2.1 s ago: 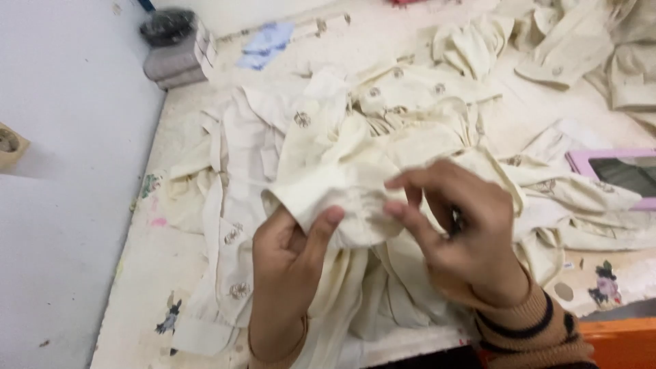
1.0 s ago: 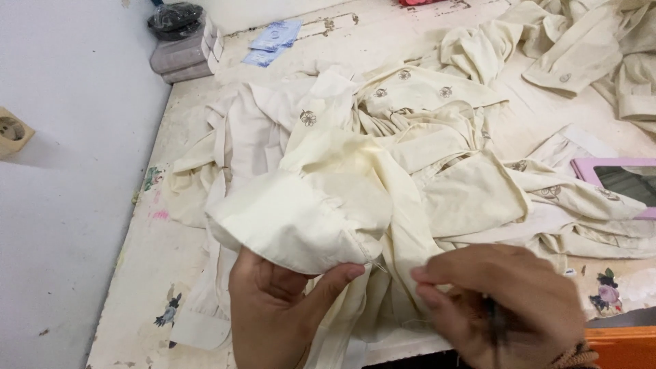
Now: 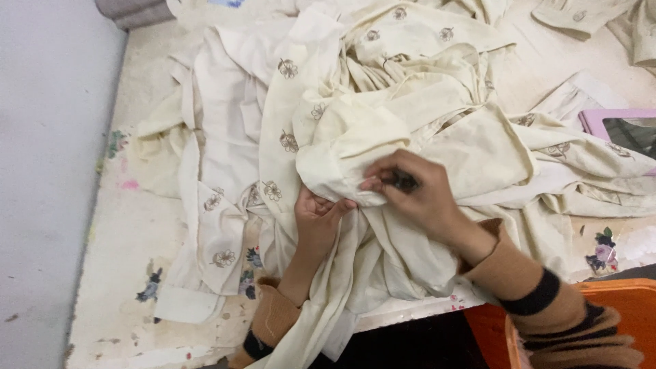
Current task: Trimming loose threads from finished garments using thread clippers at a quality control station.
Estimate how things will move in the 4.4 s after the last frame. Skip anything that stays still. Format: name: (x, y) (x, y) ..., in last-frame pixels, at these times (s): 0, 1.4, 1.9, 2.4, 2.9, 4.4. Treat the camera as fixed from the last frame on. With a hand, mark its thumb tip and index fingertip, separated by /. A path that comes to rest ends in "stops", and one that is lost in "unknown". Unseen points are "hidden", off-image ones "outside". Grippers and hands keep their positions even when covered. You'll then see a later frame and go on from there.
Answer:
teal-handled thread clippers: (403, 181) (434, 154) (437, 165) (408, 177) (393, 194) (437, 207)
left hand: (351, 201)/(328, 176) (360, 184)/(365, 180) (353, 189)/(371, 192) (351, 197)/(366, 195) (360, 200)/(372, 197) (364, 214)/(369, 224)
right hand: (364, 181)/(367, 171) (393, 161)/(397, 168) (395, 171)/(404, 166) (417, 177)/(397, 159) (397, 191)/(390, 192) (398, 202)/(401, 198)

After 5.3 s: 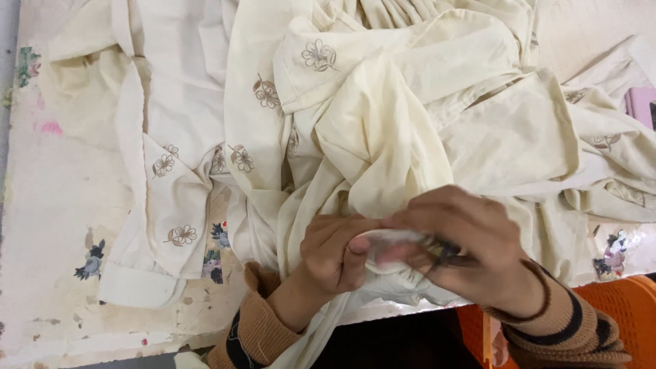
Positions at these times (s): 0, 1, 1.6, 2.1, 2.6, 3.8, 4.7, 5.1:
cream embroidered shirt: (387, 138) (402, 139) (389, 133) (386, 133) (383, 132) (383, 134) (376, 135) (387, 134)
teal-handled thread clippers: (441, 249) (485, 270) (480, 293) (502, 285) (425, 255) (522, 272) (500, 252) (469, 269)
left hand: (361, 244)/(380, 223) (389, 270)/(383, 233) (383, 256)/(385, 258) (387, 259)/(391, 263) (381, 261)/(387, 266) (387, 252)/(381, 263) (369, 270)/(377, 283) (381, 271)/(387, 281)
right hand: (389, 256)/(393, 224) (453, 233)/(437, 230) (411, 258)/(412, 240) (453, 263)/(472, 243) (440, 248)/(436, 242) (450, 286)/(465, 229) (438, 227)/(434, 232) (401, 266)/(405, 255)

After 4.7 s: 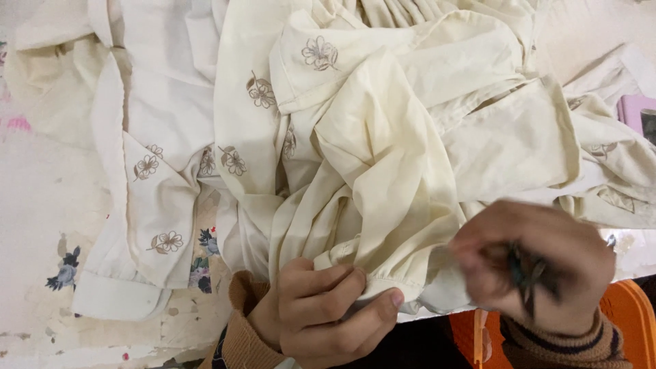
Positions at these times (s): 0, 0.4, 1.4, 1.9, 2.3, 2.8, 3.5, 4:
cream embroidered shirt: (392, 144) (402, 142) (401, 141) (396, 142) (421, 162) outside (645, 350) hidden
teal-handled thread clippers: (526, 277) (491, 295) (477, 272) (475, 267) (507, 256) hidden outside hidden
left hand: (382, 292)/(389, 306) (393, 291)/(399, 302) (390, 286)/(391, 300) (390, 292)/(390, 289) (372, 220)/(368, 246) (498, 351)/(474, 360) unknown
right hand: (457, 247)/(451, 250) (416, 288)/(421, 277) (491, 287)/(457, 248) (468, 274)/(458, 255) (451, 249)/(456, 212) unknown

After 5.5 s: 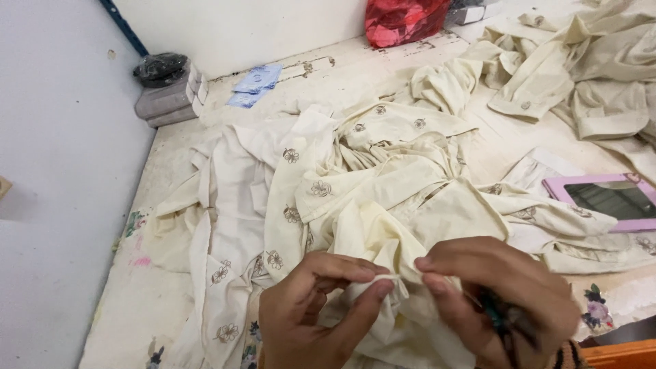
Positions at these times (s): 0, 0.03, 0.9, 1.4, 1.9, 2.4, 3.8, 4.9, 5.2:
cream embroidered shirt: (374, 231) (376, 231) (379, 228) (375, 226) (378, 225) (376, 223) (380, 226) (366, 234) (360, 229)
teal-handled thread clippers: (499, 320) (508, 323) (438, 295) (443, 295) (414, 252) (414, 256) (442, 228) (363, 239) (374, 235)
left hand: (387, 285)/(369, 279) (387, 283)/(371, 276) (355, 264)/(354, 256) (371, 286)/(403, 293) (365, 279)/(391, 274) (363, 270)/(393, 270) (370, 283)/(343, 229) (334, 242)/(327, 223) (333, 250)/(324, 240)
right hand: (429, 279)/(423, 266) (422, 290)/(424, 263) (391, 269)/(384, 265) (413, 252)/(398, 256) (421, 261)/(411, 207) (413, 267)/(420, 227) (465, 243)/(424, 190) (349, 242)/(346, 231) (344, 255)/(355, 226)

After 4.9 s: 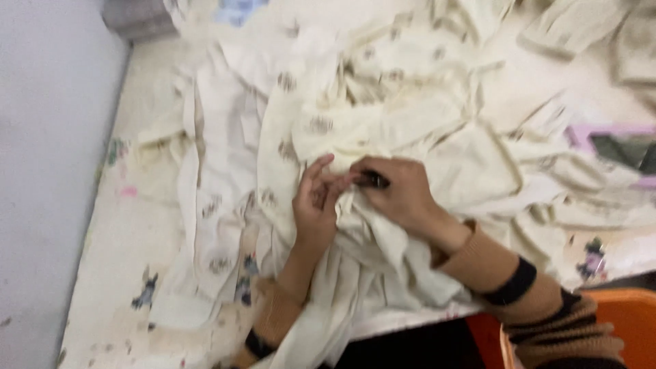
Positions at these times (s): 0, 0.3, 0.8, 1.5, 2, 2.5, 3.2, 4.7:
cream embroidered shirt: (374, 174) (368, 168) (360, 164) (360, 162) (355, 160) (355, 161) (355, 159) (370, 174)
teal-handled thread clippers: (371, 179) (384, 176) (368, 184) (393, 202) (375, 195) (382, 200) (381, 201) (426, 234)
left hand: (338, 180)/(331, 159) (335, 190)/(326, 178) (336, 195)/(325, 184) (347, 201)/(332, 191) (341, 204)/(323, 198) (340, 207)/(320, 199) (342, 207)/(319, 205) (321, 221)/(344, 227)
right hand: (354, 182)/(353, 170) (348, 195)/(364, 165) (357, 188)/(356, 183) (353, 196)/(356, 199) (373, 193)/(366, 195) (379, 197)/(377, 193) (359, 206)/(366, 199) (391, 223)/(389, 230)

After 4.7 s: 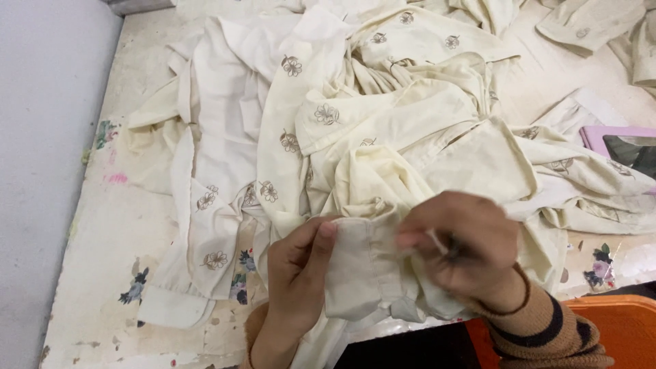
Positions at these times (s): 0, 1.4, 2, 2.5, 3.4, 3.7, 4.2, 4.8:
cream embroidered shirt: (384, 174) (384, 181) (385, 191) (391, 190) (410, 181) (403, 181) (388, 195) (392, 207)
teal-handled thread clippers: (447, 245) (481, 298) (444, 268) (470, 324) (471, 268) (438, 277) (483, 268) (457, 282)
left hand: (329, 224)/(352, 229) (367, 291)/(368, 287) (376, 285)/(374, 289) (383, 282)/(383, 292) (414, 283)/(409, 285) (414, 287)/(409, 289) (407, 296)/(394, 288) (381, 287)/(387, 287)
right hand: (408, 231)/(404, 237) (438, 277)/(434, 282) (449, 285)/(430, 252) (417, 311)/(429, 286) (466, 262)/(467, 250) (462, 272)/(445, 264) (479, 277)/(475, 251) (421, 284)/(415, 292)

